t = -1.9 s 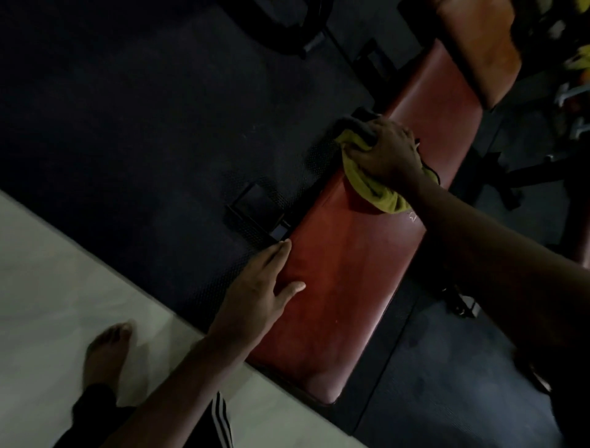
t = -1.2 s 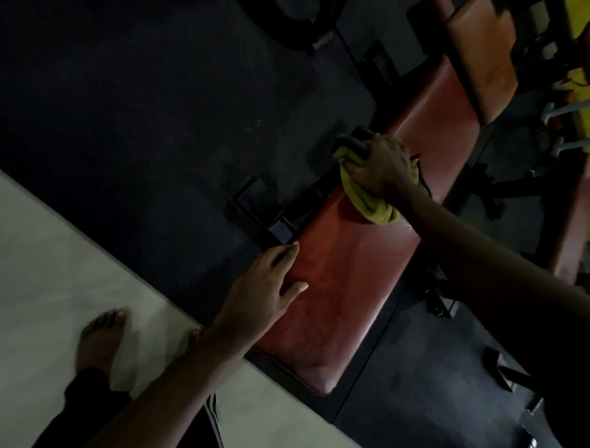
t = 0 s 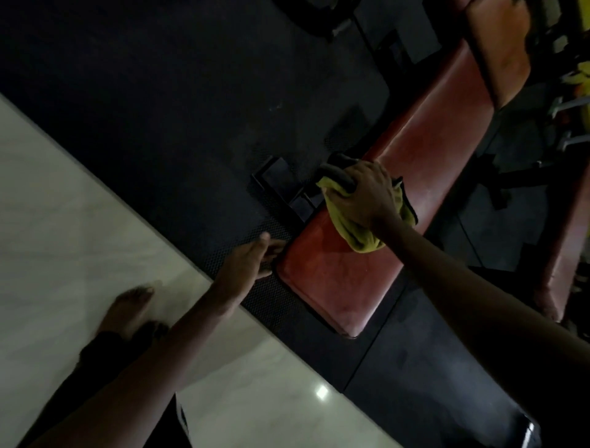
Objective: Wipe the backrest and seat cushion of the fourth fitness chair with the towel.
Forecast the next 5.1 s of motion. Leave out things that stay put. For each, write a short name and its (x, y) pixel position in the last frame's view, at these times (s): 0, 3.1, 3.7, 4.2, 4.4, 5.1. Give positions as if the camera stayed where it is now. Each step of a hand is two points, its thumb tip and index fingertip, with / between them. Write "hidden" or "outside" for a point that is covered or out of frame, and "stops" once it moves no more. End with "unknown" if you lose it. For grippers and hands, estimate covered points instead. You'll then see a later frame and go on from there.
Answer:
yellow and gray towel: (360, 203) (318, 326) (342, 344) (352, 341) (361, 324) (385, 289)
left hand: (267, 234)/(286, 244) (312, 281)/(340, 247) (355, 304)/(366, 254) (380, 285)/(385, 247) (382, 281)/(388, 246) (378, 275)/(383, 242)
right hand: (329, 186)/(337, 180) (344, 333)/(358, 333) (356, 337)/(356, 329) (361, 328)/(361, 323) (372, 309)/(369, 301) (399, 279)/(389, 266)

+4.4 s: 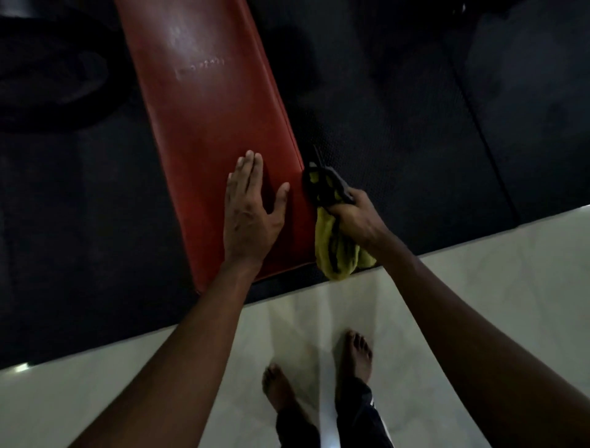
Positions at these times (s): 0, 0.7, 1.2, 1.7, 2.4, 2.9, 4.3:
yellow and gray towel: (336, 224) (316, 172) (312, 156) (304, 131) (306, 115) (295, 90) outside
left hand: (283, 184)/(252, 155) (278, 184)/(247, 158) (264, 158)/(240, 138) (243, 112)/(216, 87) (237, 57)/(202, 39) (238, 60)/(205, 41) outside
right hand: (323, 204)/(318, 200) (303, 154)/(301, 148) (298, 135)/(299, 131) (293, 115)/(294, 107) (294, 96)/(288, 89) (282, 71)/(278, 65) outside

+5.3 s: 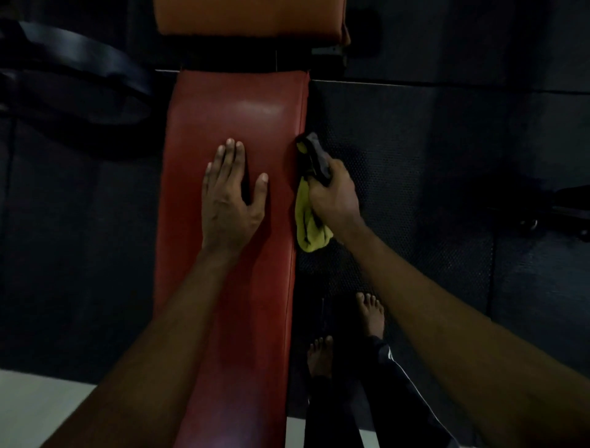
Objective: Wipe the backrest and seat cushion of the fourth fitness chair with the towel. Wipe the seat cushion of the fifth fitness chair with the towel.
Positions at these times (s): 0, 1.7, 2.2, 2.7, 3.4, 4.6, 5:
yellow and gray towel: (311, 194) (342, 132) outside hidden hidden hidden outside
left hand: (259, 177)/(231, 146) (264, 162)/(238, 145) unknown
right hand: (309, 180)/(312, 162) (338, 104)/(336, 88) outside unknown

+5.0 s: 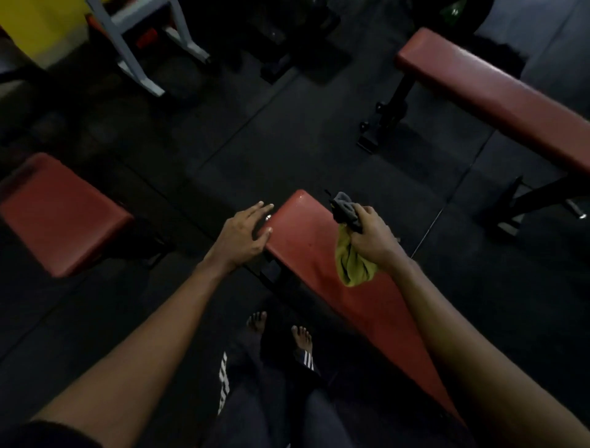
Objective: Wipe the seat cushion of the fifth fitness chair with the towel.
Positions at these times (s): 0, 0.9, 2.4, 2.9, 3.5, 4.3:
yellow and gray towel: (351, 242) (320, 228) (325, 243) (330, 231) (326, 219) (339, 239)
left hand: (272, 230)/(271, 207) (260, 243)/(264, 228) (268, 215)/(272, 212) (288, 204)/(288, 198) (289, 203)/(289, 199) (293, 203)/(293, 193)
right hand: (348, 231)/(346, 207) (294, 230)/(305, 213) (310, 248)/(312, 225) (317, 218)/(327, 207) (309, 203)/(318, 199) (330, 220)/(341, 219)

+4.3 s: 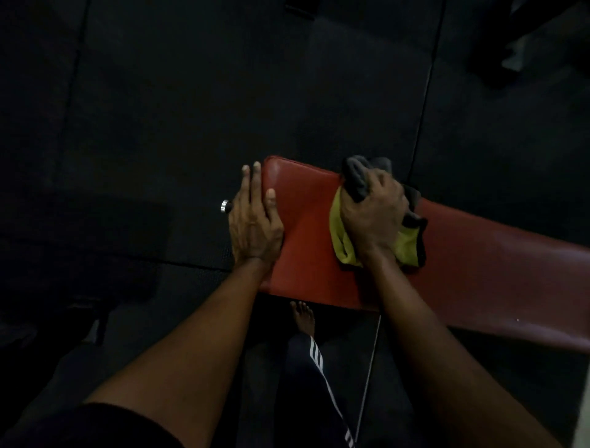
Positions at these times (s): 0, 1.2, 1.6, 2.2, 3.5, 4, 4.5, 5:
yellow and gray towel: (374, 214) (379, 299) (353, 300) (313, 301) (407, 225) (419, 255) (404, 233) (406, 251)
left hand: (267, 190)/(255, 166) (304, 202)/(308, 167) (302, 201)/(306, 167) (305, 183)/(313, 157) (311, 190)/(311, 166) (325, 207)/(339, 185) (339, 208)/(336, 180) (339, 209)/(338, 180)
right hand: (344, 188)/(359, 175) (375, 282)/(411, 287) unknown

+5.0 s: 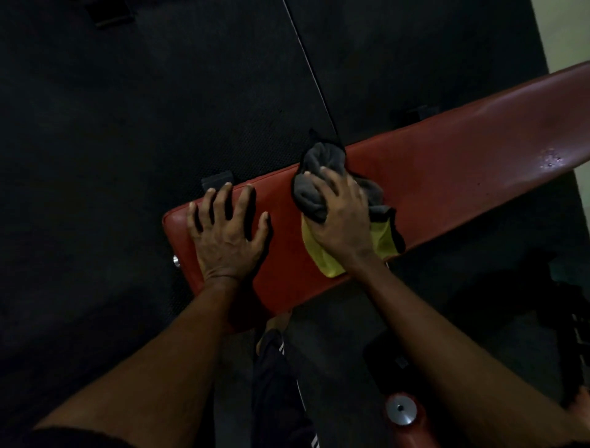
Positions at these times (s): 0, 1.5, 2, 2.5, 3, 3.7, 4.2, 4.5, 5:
yellow and gray towel: (343, 211) (361, 266) (383, 254) (406, 234) (414, 172) (398, 171) (407, 167) (451, 150) (440, 179)
left hand: (261, 215)/(243, 189) (340, 181)/(334, 148) (340, 180)/(334, 149) (337, 180)/(328, 149) (335, 182)/(326, 150) (335, 183)/(317, 152) stops
right hand: (305, 213)/(312, 175) (392, 246)/(405, 250) (396, 231)/(425, 237) (387, 218)/(418, 196) (382, 152)/(393, 128) (363, 158)/(366, 139) (366, 158)/(375, 137) (413, 136)/(419, 117) (408, 180)/(415, 144)

